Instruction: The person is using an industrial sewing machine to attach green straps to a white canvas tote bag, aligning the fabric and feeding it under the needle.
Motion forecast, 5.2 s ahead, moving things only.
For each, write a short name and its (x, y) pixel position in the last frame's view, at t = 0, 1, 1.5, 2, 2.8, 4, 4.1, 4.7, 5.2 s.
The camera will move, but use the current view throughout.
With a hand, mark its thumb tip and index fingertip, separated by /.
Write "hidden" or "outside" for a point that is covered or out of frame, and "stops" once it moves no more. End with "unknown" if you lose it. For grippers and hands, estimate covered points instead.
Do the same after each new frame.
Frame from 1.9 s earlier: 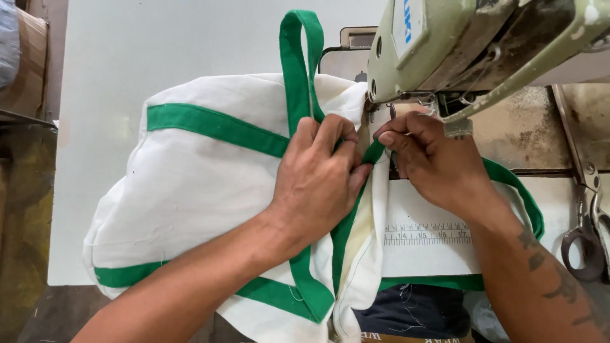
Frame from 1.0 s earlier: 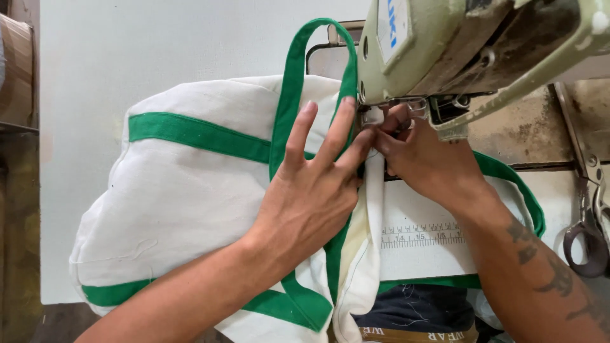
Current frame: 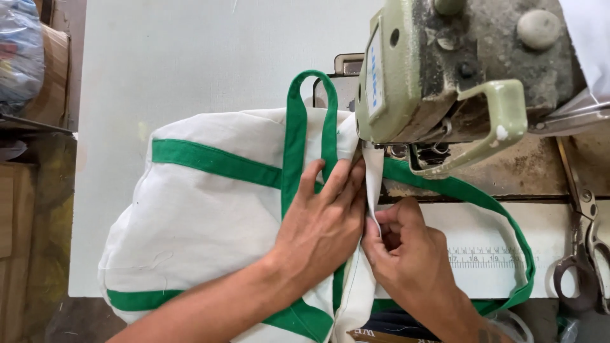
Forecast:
white canvas tote bag with green straps: (250, 224) (259, 232) (263, 238) (260, 239) (265, 234) (260, 232) stops
left hand: (355, 206)/(363, 175) (358, 206)/(359, 167) (375, 204)/(360, 167) (366, 207)/(356, 165) (371, 201)/(353, 176) (358, 206)/(353, 181) (350, 208)/(353, 190) (351, 205)/(348, 187) (357, 211)/(350, 174)
right hand: (367, 227)/(384, 220) (393, 221)/(393, 214) (387, 217)/(389, 174) (387, 231)/(390, 202) (410, 186)/(402, 168) (370, 207)/(364, 176) (370, 206)/(366, 170) (367, 217)/(362, 179) (366, 219)/(361, 179)

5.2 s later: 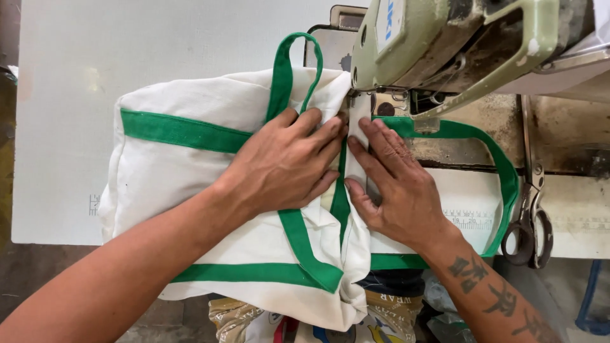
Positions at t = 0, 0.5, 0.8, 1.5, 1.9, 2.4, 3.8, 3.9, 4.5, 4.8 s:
white canvas tote bag with green straps: (238, 186) (238, 190) (235, 187) (236, 174) (235, 170) (241, 165) (248, 172) (250, 169) (245, 178) (246, 174)
left hand: (342, 170)/(338, 133) (341, 172)/(340, 133) (342, 174)/(341, 135) (340, 159)/(335, 116) (342, 157)/(335, 113) (338, 155)/(338, 99) (319, 251)/(344, 206) (321, 246)/(345, 208) (325, 257)/(350, 214) (328, 259)/(351, 215)
right hand: (349, 179)/(349, 138) (348, 176)/(347, 138) (349, 178)/(345, 145) (349, 163)/(345, 130) (348, 160)/(346, 125) (351, 153)/(349, 120) (343, 246)/(361, 238) (346, 244)/(362, 227) (370, 232)/(374, 214) (351, 196)/(352, 157)

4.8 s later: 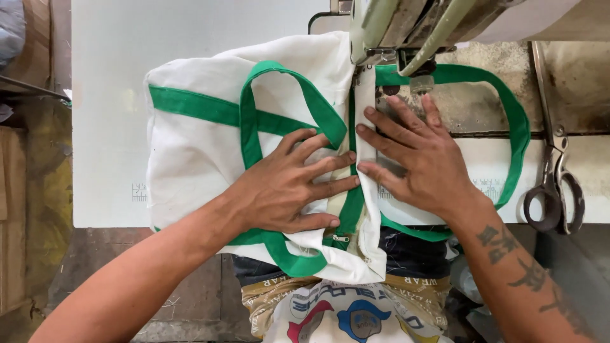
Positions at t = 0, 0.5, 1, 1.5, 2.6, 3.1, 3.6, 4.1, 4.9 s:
white canvas tote bag with green straps: (259, 151) (260, 150) (255, 150) (252, 123) (276, 156) (251, 143) (272, 142) (271, 154) (262, 139)
left hand: (340, 224)/(359, 182) (351, 174)/(360, 128) (335, 177)/(349, 144) (331, 145)/(350, 108) (249, 272)/(255, 211) (130, 257)/(186, 188) (345, 274)/(356, 258) (371, 214)/(358, 204) (334, 213)/(349, 187)
right hand: (361, 167)/(357, 128) (357, 172)/(357, 129) (354, 182)/(353, 143) (354, 145)/(351, 108) (377, 226)/(415, 210) (355, 216)/(379, 230) (474, 161)/(462, 145) (366, 229)/(379, 223) (360, 243)/(367, 247)

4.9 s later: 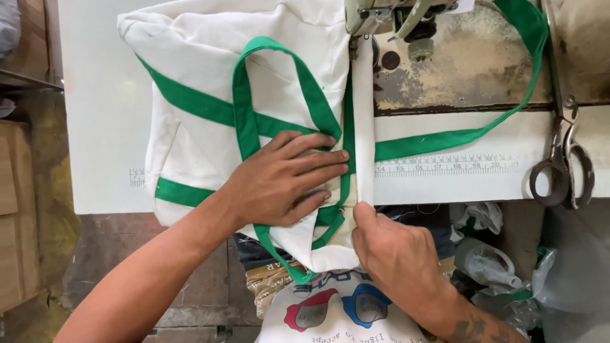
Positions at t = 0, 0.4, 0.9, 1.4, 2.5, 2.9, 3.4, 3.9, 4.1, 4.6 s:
white canvas tote bag with green straps: (257, 119) (258, 120) (256, 118) (256, 115) (252, 91) (251, 74) (265, 102) (255, 98) stops
left hand: (333, 193)/(348, 167) (331, 196)/(348, 173) (331, 197)/(351, 173) (349, 147)/(360, 102) (336, 131)/(355, 89) (337, 129)/(347, 69) (353, 242)/(350, 226) (331, 157)/(345, 125) (325, 159)/(340, 128) (329, 159)/(341, 135)
right hand: (361, 225)/(367, 229) (364, 223)/(372, 223) (355, 165)/(356, 111) (350, 167)/(353, 115) (352, 150)/(350, 94) (354, 129)/(351, 68) (357, 172)/(394, 143) (356, 182)/(361, 175) (361, 183)/(369, 170) (361, 183)/(369, 173)

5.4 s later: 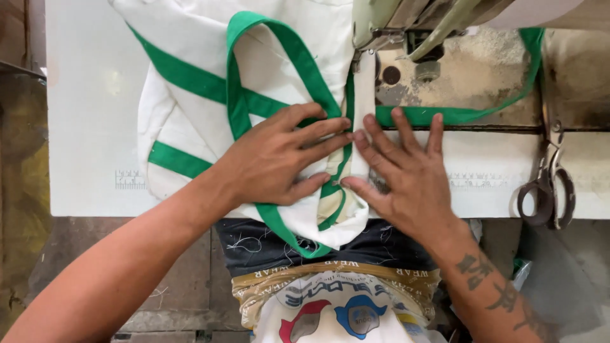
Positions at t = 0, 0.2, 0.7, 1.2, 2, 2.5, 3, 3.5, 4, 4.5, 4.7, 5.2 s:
white canvas tote bag with green straps: (253, 105) (254, 106) (249, 110) (244, 89) (250, 76) (254, 103) (256, 86) (247, 91) (248, 89) (242, 93) (239, 92) (246, 86)
left hand: (335, 178)/(352, 137) (333, 181)/(347, 142) (333, 178)/(348, 137) (326, 157)/(337, 123) (338, 231)/(350, 208) (376, 248)/(350, 263) (353, 166)/(327, 140) (346, 164)/(355, 119) (346, 161)/(358, 119) (340, 158)/(355, 118) (340, 155)/(351, 119) (340, 138)/(343, 93)
right hand: (345, 178)/(355, 132) (342, 189)/(355, 133) (341, 188)/(351, 136) (342, 168)/(349, 118) (349, 133)/(350, 87) (367, 190)/(348, 163) (381, 179)/(353, 164) (374, 182)/(353, 165) (371, 187)/(354, 166) (358, 149)/(355, 113) stops

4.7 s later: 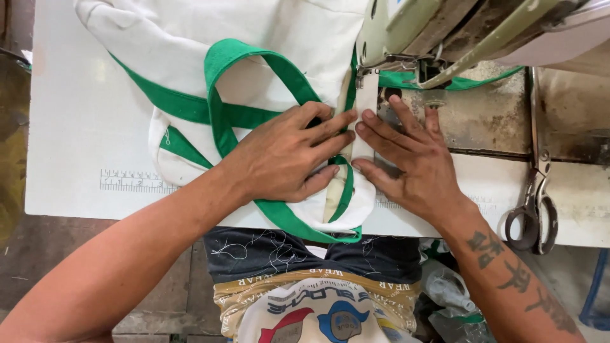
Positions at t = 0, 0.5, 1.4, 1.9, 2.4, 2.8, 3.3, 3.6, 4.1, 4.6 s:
white canvas tote bag with green straps: (243, 97) (250, 91) (249, 73) (258, 87) (260, 81) (255, 82) (254, 84) (253, 84) (249, 71) (256, 58)
left hand: (342, 168)/(355, 133) (343, 151)/(349, 106) (342, 139)/(354, 89) (353, 235)/(340, 223) (355, 191)/(359, 135) (360, 186)/(366, 122) (355, 185)/(363, 123) (354, 189)/(358, 130) (351, 176)/(357, 111) (353, 247)/(365, 168)
right hand: (357, 164)/(357, 129) (354, 162)/(358, 125) (357, 142)/(359, 98) (379, 180)/(355, 160) (373, 180)/(355, 165) (370, 184)/(351, 167) (380, 141)/(381, 112) (362, 142)/(367, 105) (362, 133)/(368, 87) (377, 119)/(375, 86)

